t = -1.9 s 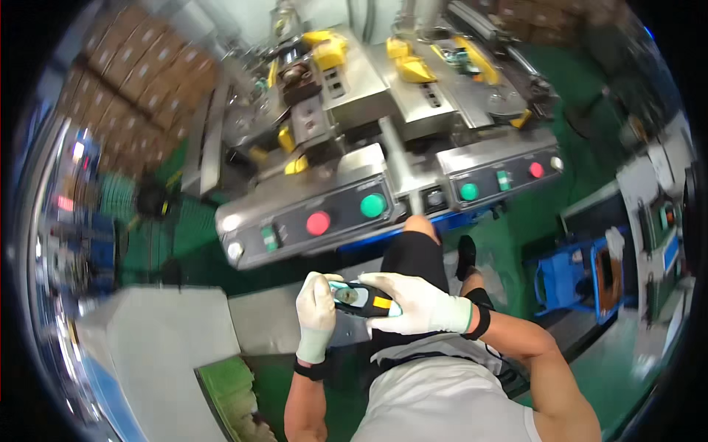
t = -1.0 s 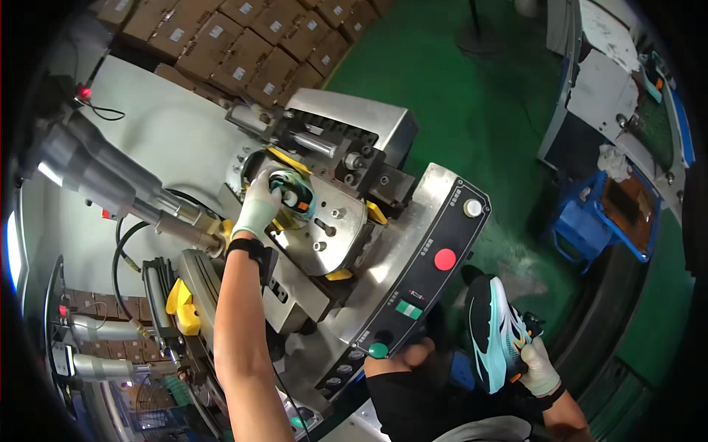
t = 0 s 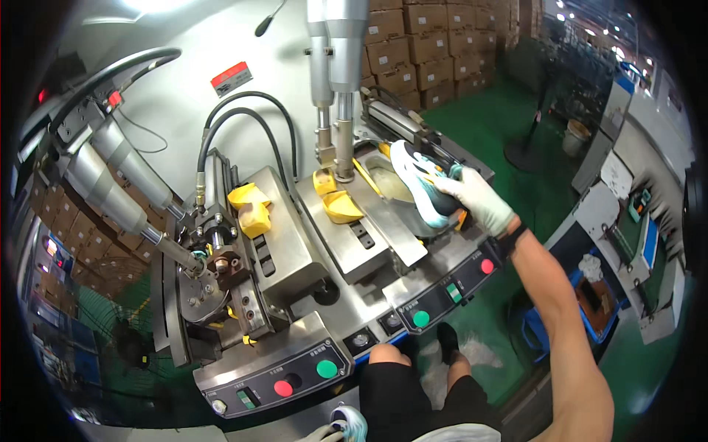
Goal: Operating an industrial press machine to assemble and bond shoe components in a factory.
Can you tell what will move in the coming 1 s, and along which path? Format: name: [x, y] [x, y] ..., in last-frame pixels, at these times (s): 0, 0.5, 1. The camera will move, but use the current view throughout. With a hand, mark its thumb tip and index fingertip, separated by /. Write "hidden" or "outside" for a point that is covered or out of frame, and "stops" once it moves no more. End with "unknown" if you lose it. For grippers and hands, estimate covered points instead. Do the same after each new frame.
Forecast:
black and turquoise sneaker: [426, 186] [402, 175] [367, 183]
black and turquoise sneaker: [346, 425] [320, 429] [302, 430]
left hand: outside/[344, 433] outside/[300, 438] [312, 440]/[294, 436]
right hand: [433, 183]/[431, 184] [388, 175]/[398, 171] [407, 301]/[404, 262]

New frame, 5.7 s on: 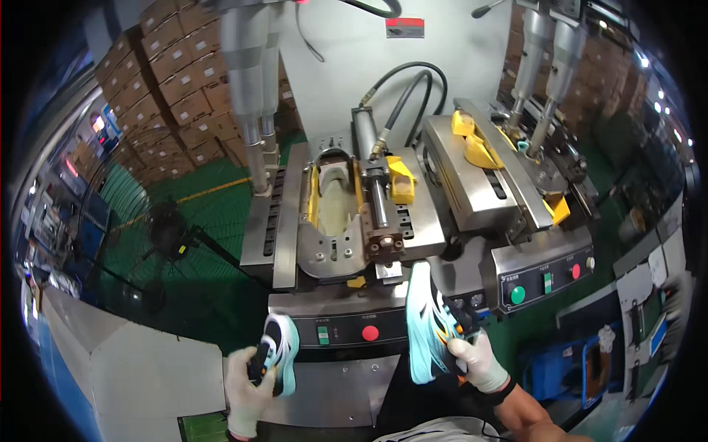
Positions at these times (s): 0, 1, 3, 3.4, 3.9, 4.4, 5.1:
black and turquoise sneaker: [275, 354] [276, 387] [650, 297] hidden hidden hidden hidden
black and turquoise sneaker: [435, 326] [327, 209] hidden hidden hidden hidden hidden
left hand: [269, 371]/[252, 353] [290, 396]/[275, 387] [473, 382]/[478, 367] [406, 381]/[403, 373] outside outside outside
right hand: [447, 344]/[436, 314] [333, 190]/[337, 191] [638, 297]/[636, 298] [630, 320]/[635, 317] [437, 366]/[431, 347] [436, 345]/[421, 334] [365, 428]/[352, 411]

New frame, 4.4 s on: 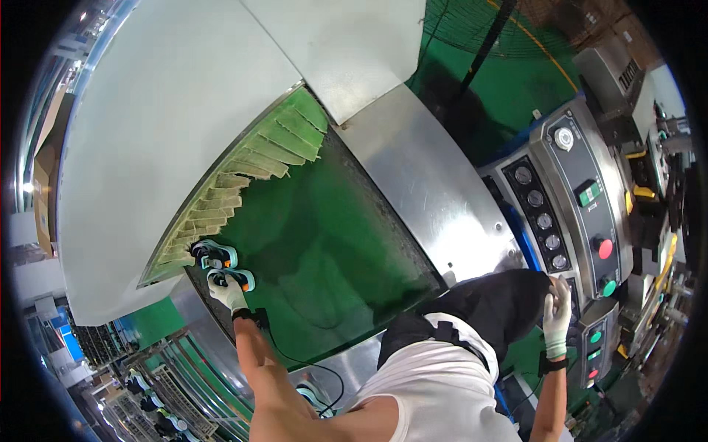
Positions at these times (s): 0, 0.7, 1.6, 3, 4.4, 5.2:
black and turquoise sneaker: [667, 270] [667, 270] [667, 270] [568, 355] [553, 337] [426, 433]
black and turquoise sneaker: [231, 280] [338, 254] [568, 385] [648, 352] [658, 312] hidden
left hand: [225, 274]/[207, 276] [318, 240]/[316, 236] [600, 393]/[608, 390] [550, 338]/[555, 345] [528, 337]/[541, 339] [495, 406]/[499, 413]
right hand: [549, 298]/[557, 279] [473, 296]/[483, 269] [563, 383]/[557, 376] [643, 356]/[643, 352] [575, 326]/[588, 330] [437, 435]/[433, 432]

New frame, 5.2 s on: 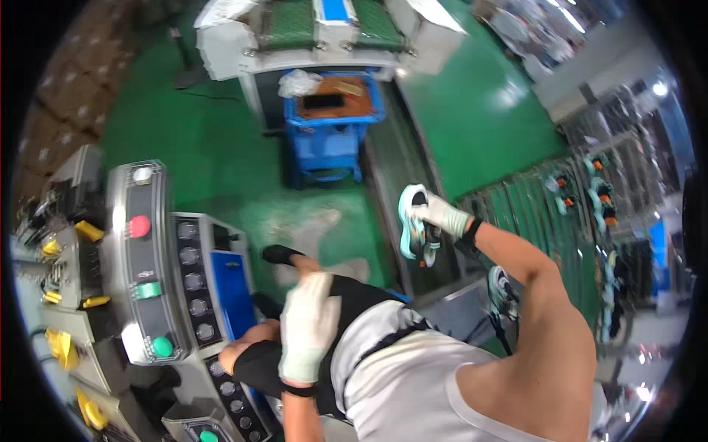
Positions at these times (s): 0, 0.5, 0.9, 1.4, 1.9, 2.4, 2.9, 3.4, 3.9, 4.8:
black and turquoise sneaker: [418, 224] [525, 267] [503, 293] stops
black and turquoise sneaker: hidden hidden hidden [487, 427] [487, 427] [484, 408] [495, 403] stops
left hand: [334, 302]/[328, 276] [285, 349]/[275, 334] [297, 333]/[288, 318] [297, 404]/[282, 401] [445, 431]/[445, 435] [477, 414]/[480, 417] outside outside outside outside
right hand: [409, 216]/[407, 208] [516, 256]/[526, 247] [477, 304]/[473, 297] [413, 239]/[408, 231] [259, 233]/[255, 222] [248, 245]/[237, 237] [262, 241]/[253, 233] [266, 351]/[247, 347] outside [256, 438]/[244, 434]

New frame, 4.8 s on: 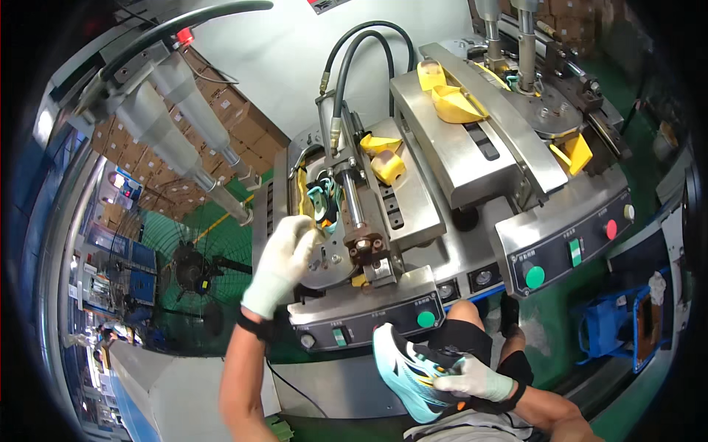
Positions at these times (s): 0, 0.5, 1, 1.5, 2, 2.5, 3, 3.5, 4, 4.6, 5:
black and turquoise sneaker: [322, 202] [313, 213] [284, 345] [320, 383] [319, 382] [321, 380] stops
black and turquoise sneaker: outside outside outside outside outside outside outside outside [365, 428] [385, 412] [465, 397]
black and turquoise sneaker: [418, 373] [478, 351] [434, 345] [299, 216] [340, 184] [306, 194] stops
left hand: [312, 235]/[308, 224] [312, 192]/[298, 182] [271, 361]/[258, 344] [324, 392]/[297, 383] [323, 391]/[307, 384] [327, 391]/[312, 385] outside outside [369, 426]/[361, 425] [356, 399]/[368, 399] [449, 379]/[450, 378]
right hand: [430, 381]/[415, 358] [482, 378]/[479, 346] [446, 365]/[445, 333] [298, 198]/[309, 203] [331, 183]/[343, 175] [382, 344]/[377, 309] [440, 355]/[416, 334] [434, 374]/[410, 361] [399, 421]/[383, 406] [391, 425]/[390, 397] [458, 414]/[465, 379]

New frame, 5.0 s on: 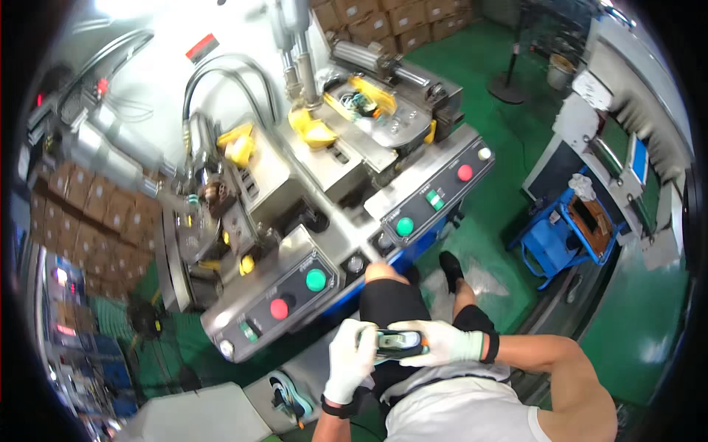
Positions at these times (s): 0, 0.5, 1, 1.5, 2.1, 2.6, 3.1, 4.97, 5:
black and turquoise sneaker: [360, 104] [360, 104] [352, 115] [378, 103] [384, 321] [376, 316] [381, 332] [546, 395] [535, 408]
black and turquoise sneaker: [396, 343] [471, 260] [492, 232] [489, 224] [366, 100] [364, 111] [347, 104] hidden hidden
left hand: [370, 330]/[372, 330] [466, 182]/[466, 167] [345, 100]/[352, 96] [349, 91]/[358, 78] [380, 349]/[388, 332] [379, 345]/[385, 332] [379, 345]/[384, 335] [456, 313]/[467, 296] [450, 314]/[460, 297]
right hand: [403, 365]/[393, 328] [476, 288]/[475, 256] [492, 266]/[485, 245] [493, 245]/[480, 234] [363, 98]/[373, 98] [356, 113]/[367, 105] [367, 212]/[362, 175] [548, 387]/[552, 385] [538, 398]/[542, 396]

